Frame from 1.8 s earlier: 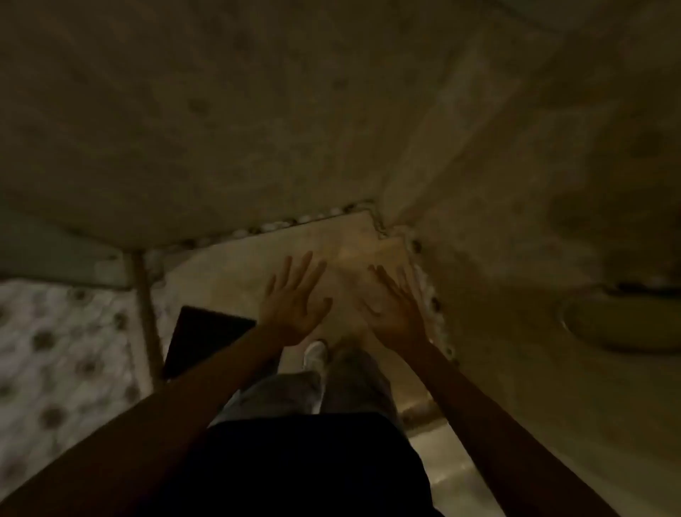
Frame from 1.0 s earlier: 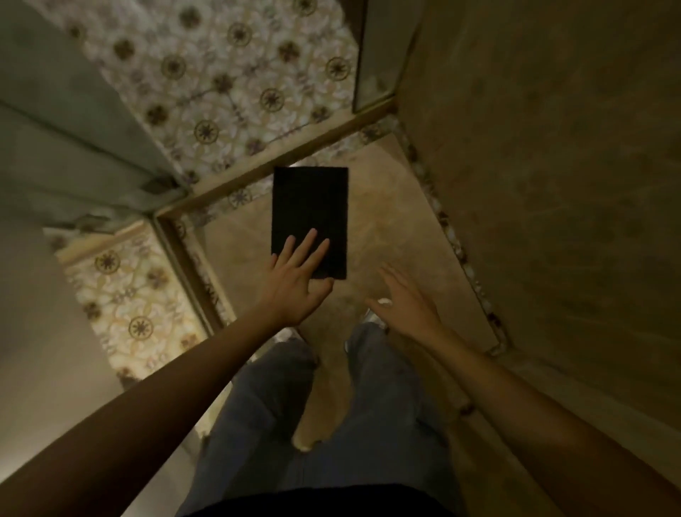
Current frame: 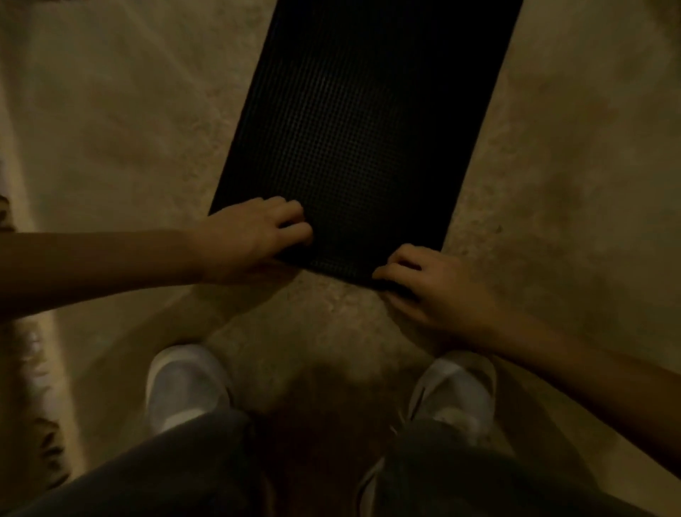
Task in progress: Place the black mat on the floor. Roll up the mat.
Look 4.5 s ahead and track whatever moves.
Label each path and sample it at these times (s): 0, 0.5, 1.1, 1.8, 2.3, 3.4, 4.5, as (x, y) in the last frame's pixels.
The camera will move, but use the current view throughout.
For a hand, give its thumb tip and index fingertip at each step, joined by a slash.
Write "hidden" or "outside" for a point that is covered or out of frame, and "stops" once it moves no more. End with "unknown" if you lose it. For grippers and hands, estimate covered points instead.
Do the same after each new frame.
black rubber mat: (367, 112) (387, 130) (351, 145) (350, 126) (349, 125) (349, 109) (363, 88)
left hand: (289, 265)/(304, 236) (293, 315)/(329, 285) (320, 291)/(339, 269) (322, 285)/(347, 264) (333, 269)/(343, 242) (346, 243)/(341, 229) (356, 183)/(336, 188)
right hand: (386, 294)/(379, 273) (449, 282)/(410, 269) (417, 293)/(398, 278) (390, 282)/(391, 268) (392, 257)/(397, 250) (381, 224)/(395, 233) (378, 162)/(387, 194)

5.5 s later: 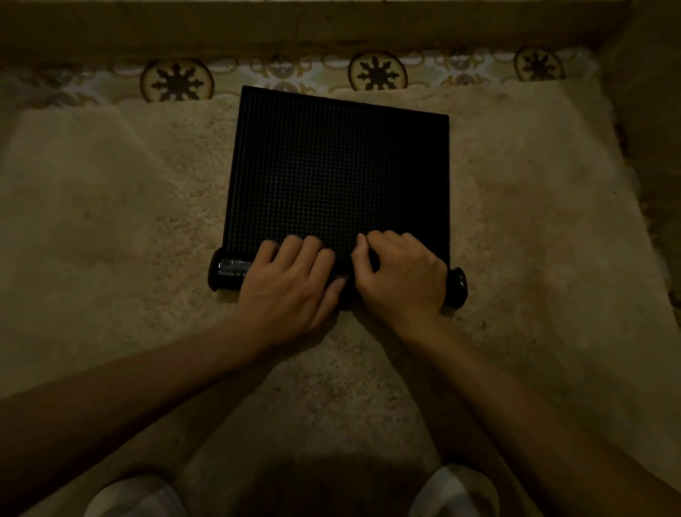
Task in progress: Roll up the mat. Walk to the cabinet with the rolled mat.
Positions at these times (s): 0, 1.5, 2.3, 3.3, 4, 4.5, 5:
black rubber mat: (340, 203) (351, 172) (353, 152) (360, 133) (356, 118) (358, 123) (351, 145)
left hand: (337, 273)/(313, 262) (340, 178)/(324, 188) (342, 156)/(322, 151) (352, 102)/(331, 105) (359, 79)/(328, 95) (331, 145)/(342, 89) (303, 167)/(324, 111)
right hand: (366, 235)/(373, 260) (376, 185)/(386, 198) (374, 133)/(384, 152) (381, 106)/(389, 120) (370, 81)/(386, 101) (380, 155)/(388, 111) (380, 181)/(389, 130)

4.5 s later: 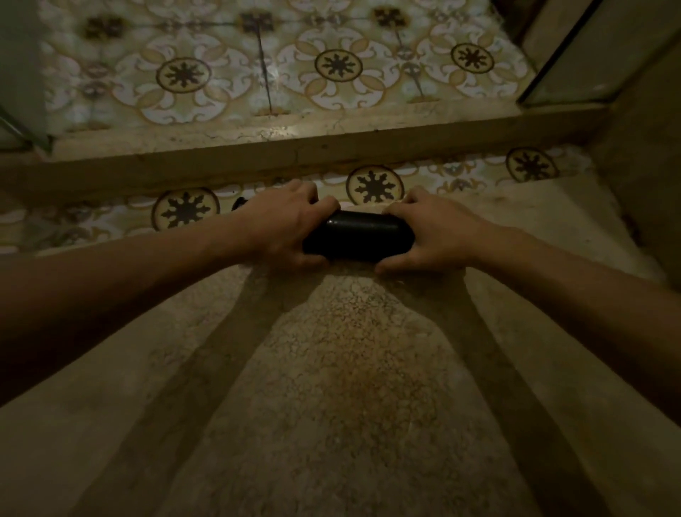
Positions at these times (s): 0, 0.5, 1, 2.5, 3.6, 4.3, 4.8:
black rubber mat: (353, 235) (346, 262) hidden hidden hidden hidden hidden
left hand: (327, 258)/(336, 204) (298, 287)/(317, 230) unknown
right hand: (377, 267)/(383, 219) (378, 298)/(384, 245) unknown

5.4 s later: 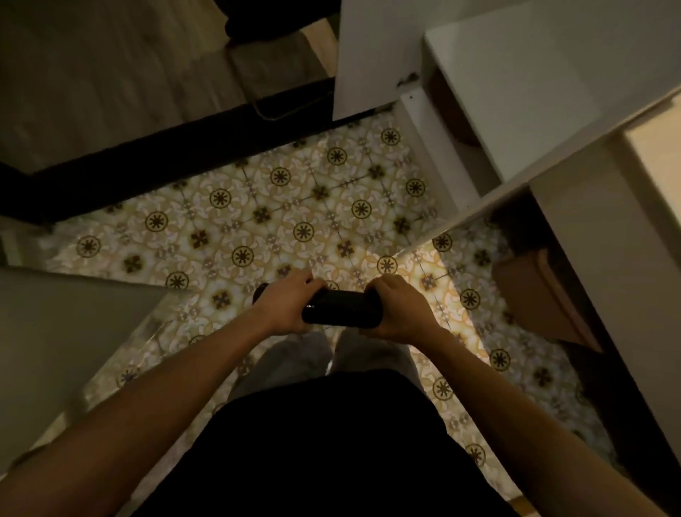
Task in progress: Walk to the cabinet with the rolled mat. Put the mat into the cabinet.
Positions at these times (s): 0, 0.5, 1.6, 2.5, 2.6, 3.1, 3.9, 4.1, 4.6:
black rubber mat: (338, 307) (362, 179) (408, 102) (423, 126) (423, 124) (430, 118) stops
left hand: (313, 328)/(325, 290) (338, 190)/(351, 169) (393, 101)/(410, 95) (411, 122)/(429, 115) (410, 122)/(430, 113) (419, 112)/(436, 105) (416, 105)/(437, 101) (414, 116)/(439, 103) (417, 120)/(440, 107)
right hand: (360, 336)/(369, 299) (376, 204)/(388, 182) (404, 120)/(422, 116) (419, 139)/(432, 133) (420, 137)/(433, 128) (431, 125)/(442, 123) (433, 133)/(447, 120) (428, 136)/(444, 119) (426, 130)/(445, 116)

